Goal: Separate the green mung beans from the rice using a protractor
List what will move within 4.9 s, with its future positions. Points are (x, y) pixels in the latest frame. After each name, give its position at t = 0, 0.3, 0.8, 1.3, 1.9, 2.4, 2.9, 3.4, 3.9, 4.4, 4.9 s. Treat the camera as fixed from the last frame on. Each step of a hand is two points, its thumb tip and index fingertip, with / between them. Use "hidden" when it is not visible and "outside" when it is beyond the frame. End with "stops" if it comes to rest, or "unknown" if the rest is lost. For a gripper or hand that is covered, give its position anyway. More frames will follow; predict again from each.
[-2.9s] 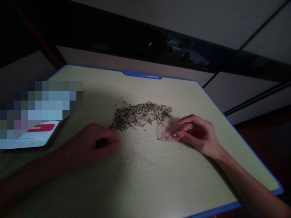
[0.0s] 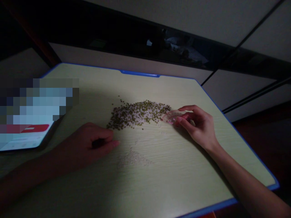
clear plastic protractor: (174, 117) (174, 115) (173, 115) (172, 117) (169, 120) (173, 116) (171, 115) (170, 115) (169, 116) (170, 116) (168, 118)
right hand: (177, 118)/(178, 114) (175, 118)/(175, 113) (175, 118)/(175, 112) (175, 119)/(175, 113) (173, 122)/(174, 116) (174, 119)/(175, 114) (173, 117)/(174, 113) (171, 118)/(172, 113) (171, 119)/(172, 114) (172, 118)/(173, 112) (171, 120)/(171, 115)

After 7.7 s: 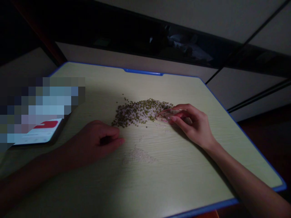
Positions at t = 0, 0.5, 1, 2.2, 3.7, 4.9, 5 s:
clear plastic protractor: (168, 115) (166, 114) (165, 118) (139, 133) (146, 160) (150, 122) (140, 122)
small pile of white rice: (140, 156) (140, 156) (140, 156) (140, 156) (139, 171) (130, 178) (130, 178)
left hand: (122, 138)/(103, 148) (122, 139)/(103, 147) (122, 138)/(103, 148) (122, 132)/(103, 141) (123, 121)/(104, 128) (114, 125)/(100, 131) (111, 122)/(98, 129)
right hand: (172, 119)/(172, 112) (171, 118)/(170, 111) (170, 122)/(170, 114) (148, 139)/(151, 130) (150, 166)/(161, 168) (155, 123)/(160, 119) (144, 124)/(148, 119)

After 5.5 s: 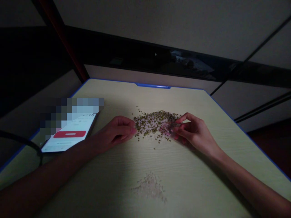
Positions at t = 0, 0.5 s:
clear plastic protractor: (172, 129) (187, 125)
right hand: (173, 130)/(179, 124) (191, 122)/(195, 118)

